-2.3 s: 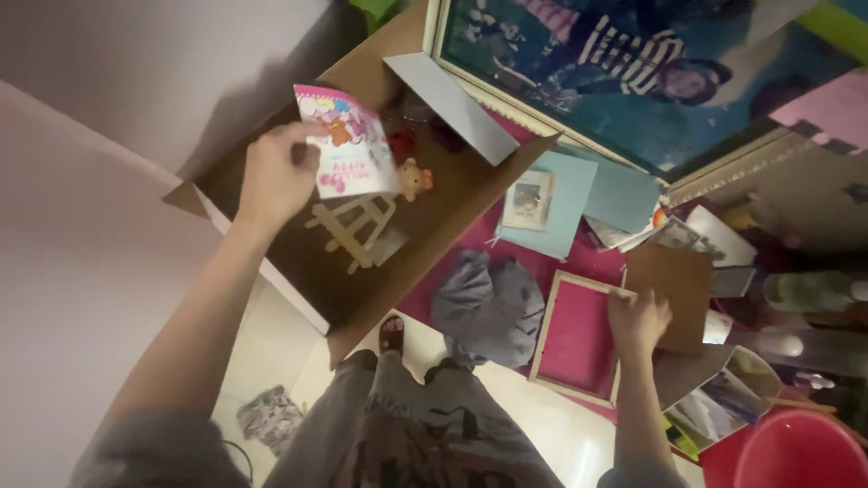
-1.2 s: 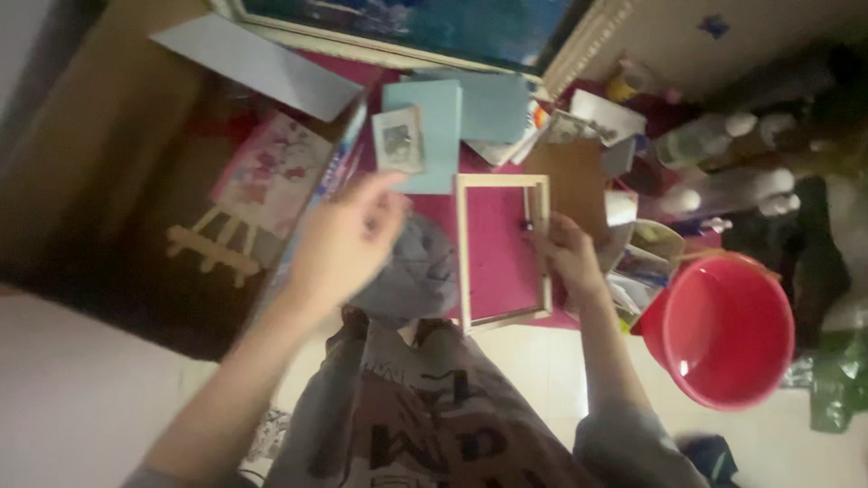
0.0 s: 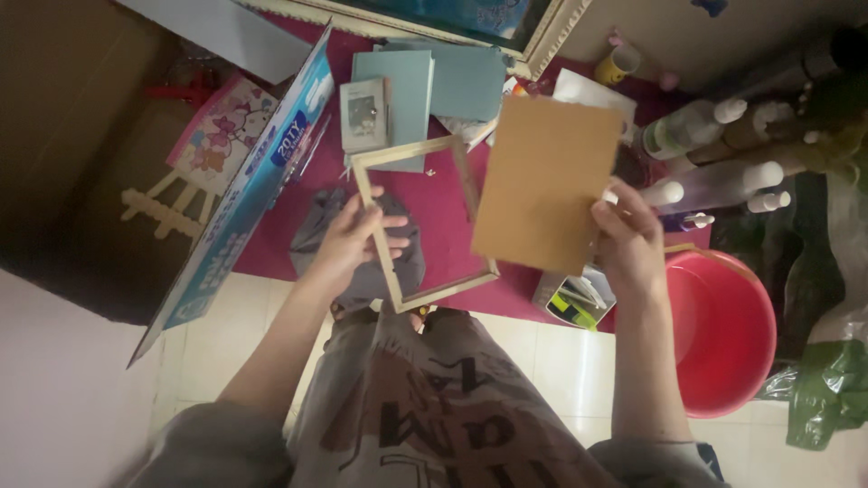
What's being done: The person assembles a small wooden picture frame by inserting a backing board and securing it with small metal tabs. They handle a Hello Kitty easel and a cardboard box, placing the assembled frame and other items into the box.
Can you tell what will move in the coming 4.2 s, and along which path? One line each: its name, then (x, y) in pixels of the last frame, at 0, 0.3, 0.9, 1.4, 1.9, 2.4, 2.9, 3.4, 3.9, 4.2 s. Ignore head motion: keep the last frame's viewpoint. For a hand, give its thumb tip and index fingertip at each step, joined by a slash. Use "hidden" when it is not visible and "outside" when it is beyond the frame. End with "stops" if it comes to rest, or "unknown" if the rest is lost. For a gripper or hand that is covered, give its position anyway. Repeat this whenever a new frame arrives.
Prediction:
small wooden picture frame with pink edge: (423, 222) (412, 223) (399, 187) (379, 202) (435, 208) (433, 193) (431, 194) (437, 204) (480, 218) (493, 213)
brown backing board: (548, 184) (482, 216) (467, 221) (427, 190) (497, 208) (494, 205) (495, 205) (554, 207) (551, 239) (542, 226)
clear plastic sheet: hidden hidden hidden (589, 188) (504, 209) (500, 201) (501, 205) (558, 207) (555, 239) (546, 226)
left hand: (374, 208)/(379, 193) (411, 198)/(420, 176) (432, 209)/(420, 179) (393, 179)/(386, 145) (465, 195)/(457, 162) (463, 192)/(453, 156) (461, 188)/(454, 152) (429, 170)/(449, 155) (426, 167)/(461, 163) (425, 173)/(455, 176)
right hand: (599, 205)/(598, 179) (546, 229)/(544, 202) (546, 244)/(541, 214) (638, 227)/(641, 200) (553, 228)/(558, 203) (547, 235)/(560, 206) (545, 242)/(557, 209) (599, 243)/(599, 226) (606, 262)/(603, 246) (594, 258)/(594, 243)

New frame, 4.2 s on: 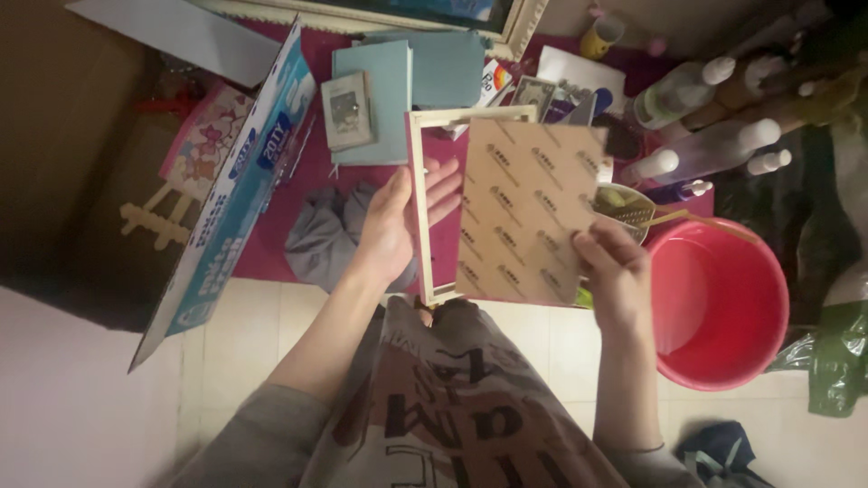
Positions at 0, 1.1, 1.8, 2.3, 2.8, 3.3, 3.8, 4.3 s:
small wooden picture frame with pink edge: (475, 203) (475, 208) (434, 191) (451, 203) (460, 211) (457, 208) (462, 212) (494, 206)
brown backing board: (529, 211) (494, 211) (436, 194) (451, 204) (460, 211) (457, 209) (462, 212) (494, 206)
clear plastic sheet: (532, 211) (496, 211) (436, 194) (451, 204) (460, 211) (457, 209) (462, 212) (494, 206)
left hand: (402, 171)/(434, 170) (405, 173)/(429, 159) (371, 188)/(367, 141) (385, 191)/(385, 147) (413, 185)/(412, 159) (412, 183)/(401, 157) (422, 186)/(407, 146) (441, 250)/(412, 175)
right hand: (582, 238)/(581, 224) (543, 232)/(542, 213) (504, 231)/(511, 196) (517, 230)/(534, 182) (517, 240)/(530, 196) (530, 248)/(533, 194) (519, 272)/(525, 208) (559, 250)/(548, 202)

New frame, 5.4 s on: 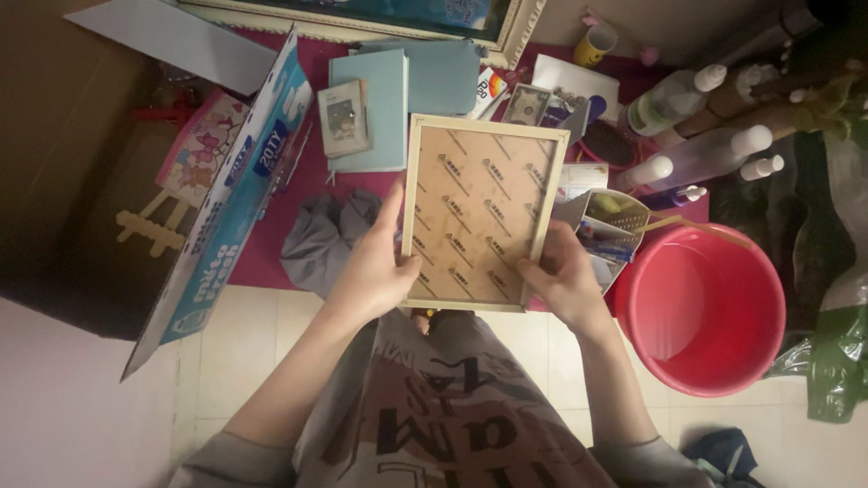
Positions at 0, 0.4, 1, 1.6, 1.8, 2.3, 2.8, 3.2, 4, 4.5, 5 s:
small wooden picture frame with pink edge: (480, 214) (481, 216) (484, 239) (479, 241) (481, 243) (488, 252) (502, 254) (502, 246) (508, 260) (520, 248) (493, 238)
brown backing board: (480, 214) (481, 217) (484, 241) (479, 243) (482, 244) (494, 253) (506, 255) (505, 248) (513, 262) (522, 249) (493, 239)
clear plastic sheet: (480, 214) (481, 217) (484, 241) (479, 243) (482, 244) (494, 253) (506, 255) (505, 248) (513, 262) (522, 249) (493, 239)
left hand: (416, 254)/(397, 170) (418, 265)/(401, 176) (428, 205)/(430, 180) (432, 196)/(434, 174) (440, 200)/(437, 171) (460, 246)/(470, 193) (457, 249)/(471, 201) (461, 233)/(472, 206) (482, 247)/(491, 226) (473, 234)/(470, 205) (440, 209)/(437, 181)
right hand: (521, 262)/(527, 229) (557, 221)/(542, 207) (559, 221)/(540, 204) (540, 223)/(550, 177) (540, 219)/(558, 168) (565, 210)/(550, 175) (583, 218)/(571, 181) (584, 214)/(577, 180) (585, 222)/(561, 193) (598, 214)/(597, 178) (555, 234)/(574, 174)

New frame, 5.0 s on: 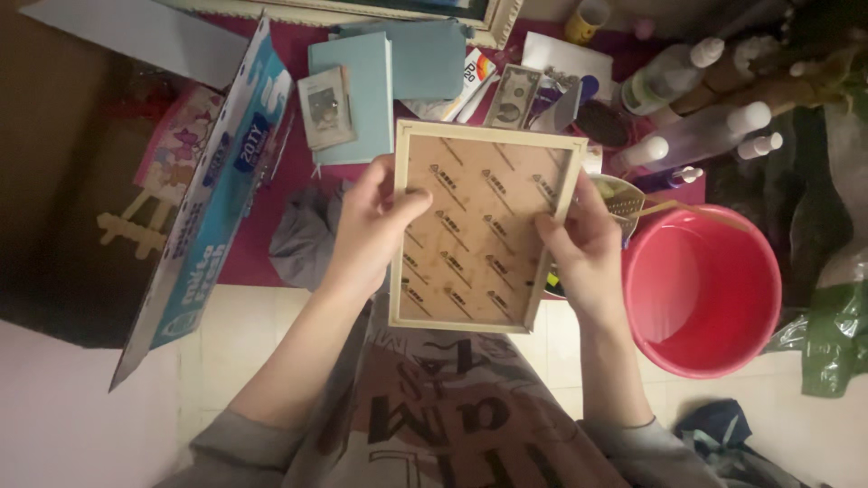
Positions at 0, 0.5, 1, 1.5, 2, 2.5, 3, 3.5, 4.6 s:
small wooden picture frame with pink edge: (481, 226) (469, 231) (461, 233) (457, 230) (473, 230) (467, 238) (448, 233) (468, 176) (509, 211)
brown backing board: (481, 228) (469, 232) (461, 235) (457, 231) (473, 231) (467, 239) (448, 235) (468, 176) (509, 211)
clear plastic sheet: (481, 228) (469, 232) (461, 235) (457, 231) (473, 231) (467, 239) (448, 235) (468, 176) (509, 211)
left hand: (426, 198)/(422, 169) (423, 198)/(420, 159) (414, 206)/(409, 162) (417, 203)/(410, 158) (414, 202)/(420, 186) (418, 206)/(410, 198) (400, 173)/(395, 182) (411, 217)/(401, 177) (456, 265)/(448, 251)
right hand: (544, 221)/(562, 159) (548, 206)/(542, 169) (536, 224)/(532, 188) (521, 216)/(521, 179) (540, 216)/(535, 179) (510, 209)/(515, 190) (505, 203)/(502, 187) (515, 259)/(507, 216) (562, 252)/(543, 255)

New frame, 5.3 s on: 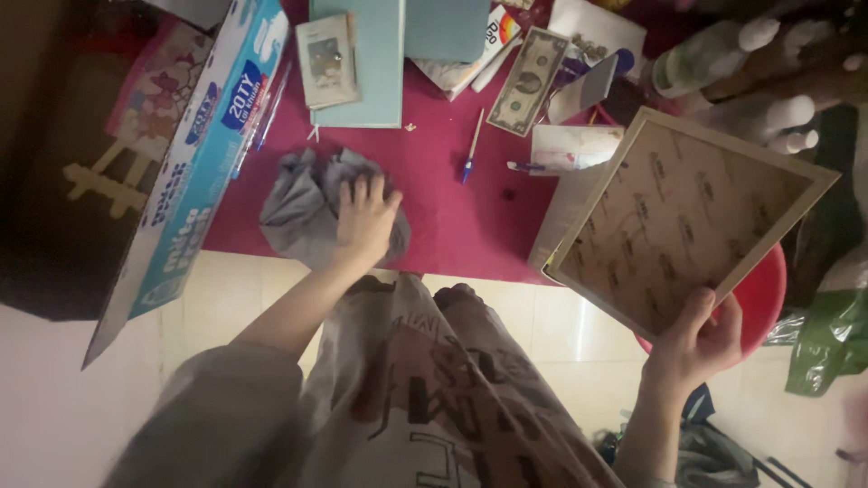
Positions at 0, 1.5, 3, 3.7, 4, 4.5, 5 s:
small wooden picture frame with pink edge: (681, 228) (498, 222) (474, 226) (453, 182) (458, 180) stops
brown backing board: (681, 228) (500, 223) (478, 226) (456, 180) (462, 175) stops
clear plastic sheet: (681, 228) (500, 223) (478, 226) (456, 180) (462, 175) stops
crumpled gray cloth: (330, 207) (340, 230) stops
left hand: (383, 225)/(398, 191) (499, 230)/(511, 218) (448, 233)/(439, 221) (435, 210)/(426, 210) (441, 217)/(431, 224) (453, 223)/(447, 224) (445, 213)/(438, 214)
right hand: (705, 294)/(709, 279) (557, 257)/(548, 245) (515, 252)/(539, 191) (440, 286)/(454, 257) (447, 281)/(462, 255) stops

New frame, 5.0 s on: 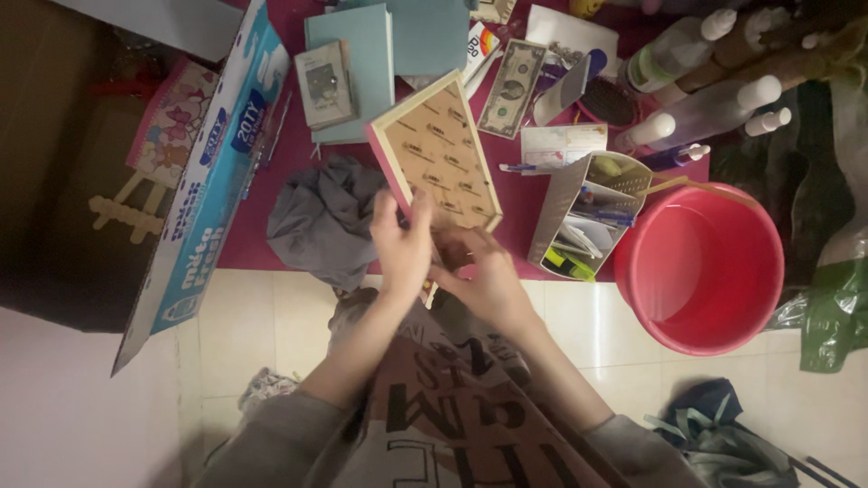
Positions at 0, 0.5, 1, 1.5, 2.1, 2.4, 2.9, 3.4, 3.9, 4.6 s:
small wooden picture frame with pink edge: (437, 171) (498, 235) (540, 218) (540, 219) (496, 199) (476, 247) (477, 247) (453, 227) (454, 208) (460, 187)
brown backing board: (441, 165) (498, 235) (540, 218) (540, 219) (497, 202) (476, 255) (477, 254) (464, 249) (445, 168) (449, 161)
clear plastic sheet: (441, 165) (498, 235) (540, 218) (540, 219) (497, 202) (476, 255) (477, 254) (464, 249) (445, 168) (449, 161)
small black clip: hidden hidden hidden (403, 177) (424, 183) (437, 187) (465, 195) (484, 189) (496, 196) (486, 189)
left hand: (425, 198)/(418, 200) (450, 201)/(449, 201) (456, 229)/(441, 219) (403, 189)/(405, 161) (420, 173)/(423, 158) (458, 199)/(466, 188) (458, 197)/(463, 172) (489, 206)/(476, 178) (501, 211)/(495, 184) (486, 200)/(480, 182)
right hand: (437, 265)/(446, 236) (537, 224)/(527, 220) (564, 227)/(563, 212) (575, 247)/(573, 223) (585, 240)/(568, 219) (503, 229)/(512, 176) (508, 214)/(510, 190) (500, 207)/(509, 179) (497, 213)/(513, 185) (488, 200)/(507, 174)

